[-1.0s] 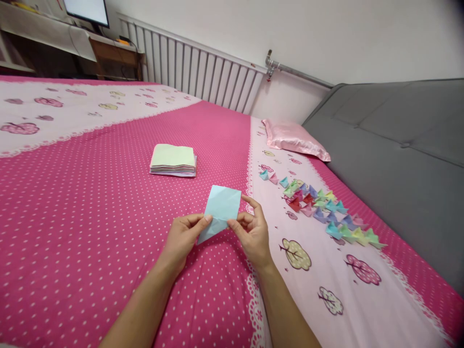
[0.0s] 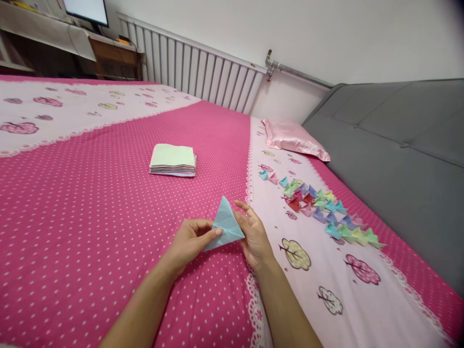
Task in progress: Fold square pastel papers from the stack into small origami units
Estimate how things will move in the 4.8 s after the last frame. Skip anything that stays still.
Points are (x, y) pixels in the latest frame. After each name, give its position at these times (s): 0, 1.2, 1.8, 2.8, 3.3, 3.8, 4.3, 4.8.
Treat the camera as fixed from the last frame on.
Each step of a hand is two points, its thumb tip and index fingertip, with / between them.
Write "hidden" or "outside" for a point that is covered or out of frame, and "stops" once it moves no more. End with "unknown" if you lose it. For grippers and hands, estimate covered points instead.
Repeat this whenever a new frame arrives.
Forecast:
light blue origami paper: (225, 225) (214, 221) (223, 242) (224, 244) (214, 228) (219, 232) (225, 246) (217, 227)
left hand: (224, 231)/(225, 234) (220, 225)/(219, 225) (228, 241)/(220, 252) (228, 243)/(218, 254) (220, 226)/(219, 233) (223, 228)/(215, 242) (230, 242)/(213, 256) (221, 224)/(220, 235)
right hand: (236, 213)/(238, 203) (225, 223)/(224, 213) (226, 225)/(224, 227) (232, 217)/(228, 225) (224, 223)/(226, 222) (225, 224)/(224, 227) (231, 218)/(229, 224) (230, 218)/(225, 214)

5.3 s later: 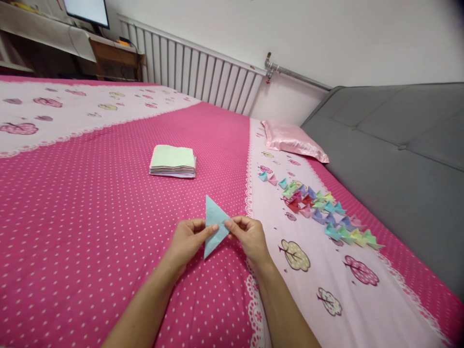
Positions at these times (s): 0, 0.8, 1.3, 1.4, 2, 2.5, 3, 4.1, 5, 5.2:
light blue origami paper: (215, 225) (215, 233) (211, 244) (211, 244) (219, 225) (216, 229) (225, 219) (219, 224) (223, 227) (220, 224)
left hand: (221, 226)/(221, 231) (222, 227)/(221, 226) (210, 217)/(215, 220) (207, 215)/(212, 215) (211, 216)/(223, 223) (219, 226)/(220, 226) (225, 240)/(227, 223) (224, 249)/(227, 227) (226, 250)/(221, 221) (219, 234)/(210, 210)
right hand: (227, 222)/(226, 226) (220, 231)/(221, 234) (216, 238)/(220, 243) (216, 238)/(220, 243) (226, 224)/(226, 226) (221, 227)/(225, 236) (224, 230)/(227, 241) (211, 234)/(220, 213) (226, 231)/(230, 221) (226, 230)/(229, 218)

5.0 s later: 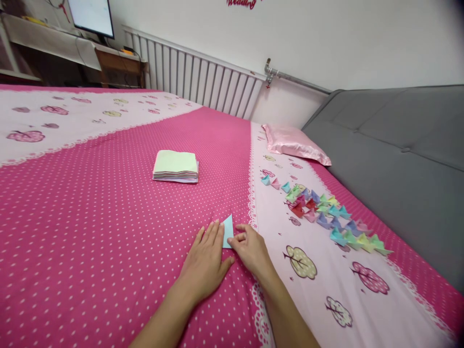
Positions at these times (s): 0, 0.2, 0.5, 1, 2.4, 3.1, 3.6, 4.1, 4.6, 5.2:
light blue origami paper: (228, 233) (224, 230) (223, 225) (227, 214) (234, 223) (236, 223) (228, 241) (234, 233) (225, 238) (225, 247)
left hand: (232, 256)/(226, 227) (224, 241)/(214, 216) (221, 231)/(221, 231) (215, 232)/(219, 228) (223, 241)/(230, 233) (222, 234)/(224, 227) (220, 235)/(227, 221) (223, 247)/(233, 224) (215, 237)/(224, 222) (216, 238)/(227, 223)
right hand: (231, 237)/(234, 227) (231, 237)/(234, 224) (231, 229)/(234, 217) (229, 223)/(232, 215) (236, 232)/(237, 231) (228, 232)/(228, 223) (220, 239)/(216, 236) (228, 232)/(227, 218) (225, 237)/(226, 215) (227, 236)/(224, 224)

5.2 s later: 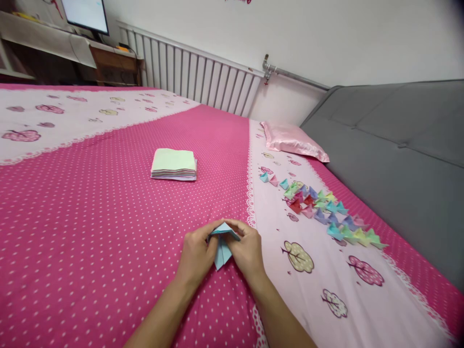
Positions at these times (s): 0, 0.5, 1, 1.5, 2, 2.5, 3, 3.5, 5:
light blue origami paper: (223, 243) (225, 240) (225, 237) (234, 236) (225, 232) (221, 230) (220, 226) (231, 237) (222, 220)
left hand: (215, 235)/(225, 220) (216, 238)/(224, 219) (221, 230)/(226, 218) (227, 233)/(232, 222) (215, 227)/(221, 216) (219, 225)/(216, 215) (229, 232)/(227, 232) (234, 247)/(231, 253) (227, 236)/(225, 234)
right hand: (225, 232)/(222, 220) (231, 234)/(226, 220) (233, 233)/(229, 214) (237, 229)/(238, 218) (235, 233)/(230, 220) (230, 227)/(228, 215) (233, 221)/(234, 214) (235, 219)/(232, 222) (233, 222)/(232, 216)

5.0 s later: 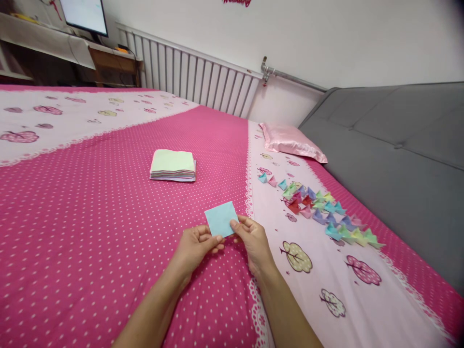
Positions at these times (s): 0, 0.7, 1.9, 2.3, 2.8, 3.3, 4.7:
light blue origami paper: (221, 220) (217, 238) (216, 238) (217, 240) (222, 237) stops
left hand: (226, 237)/(223, 234) (216, 223)/(221, 225) (215, 222)/(221, 229) (215, 223)/(223, 231) (226, 235)/(228, 230) (221, 230)/(227, 233) (220, 225)/(226, 230)
right hand: (232, 222)/(231, 216) (224, 239)/(224, 214) (229, 239)/(224, 232) (225, 235)/(223, 234) (226, 229)/(230, 232) (226, 230)/(232, 234) (228, 227)/(237, 225)

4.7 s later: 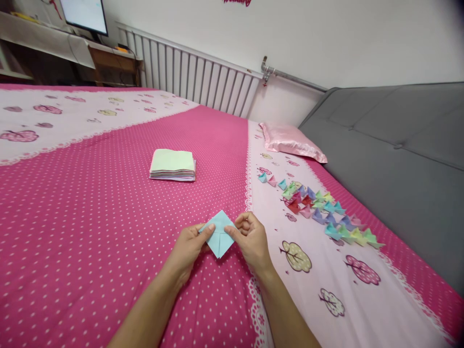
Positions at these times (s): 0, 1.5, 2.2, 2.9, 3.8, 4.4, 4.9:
light blue origami paper: (220, 234) (227, 241) (217, 235) (215, 233) (218, 232) (224, 232) (222, 235)
left hand: (220, 224)/(226, 230) (218, 222)/(221, 240) (221, 228)/(221, 235) (218, 225)/(223, 229) (214, 222)/(219, 230) (221, 244)/(224, 228) (223, 253)/(228, 229)
right hand: (228, 226)/(236, 224) (235, 219)/(232, 225) (221, 231)/(222, 231) (227, 223)/(225, 233) (222, 229)/(219, 226) (226, 231)/(231, 226) (209, 248)/(213, 220)

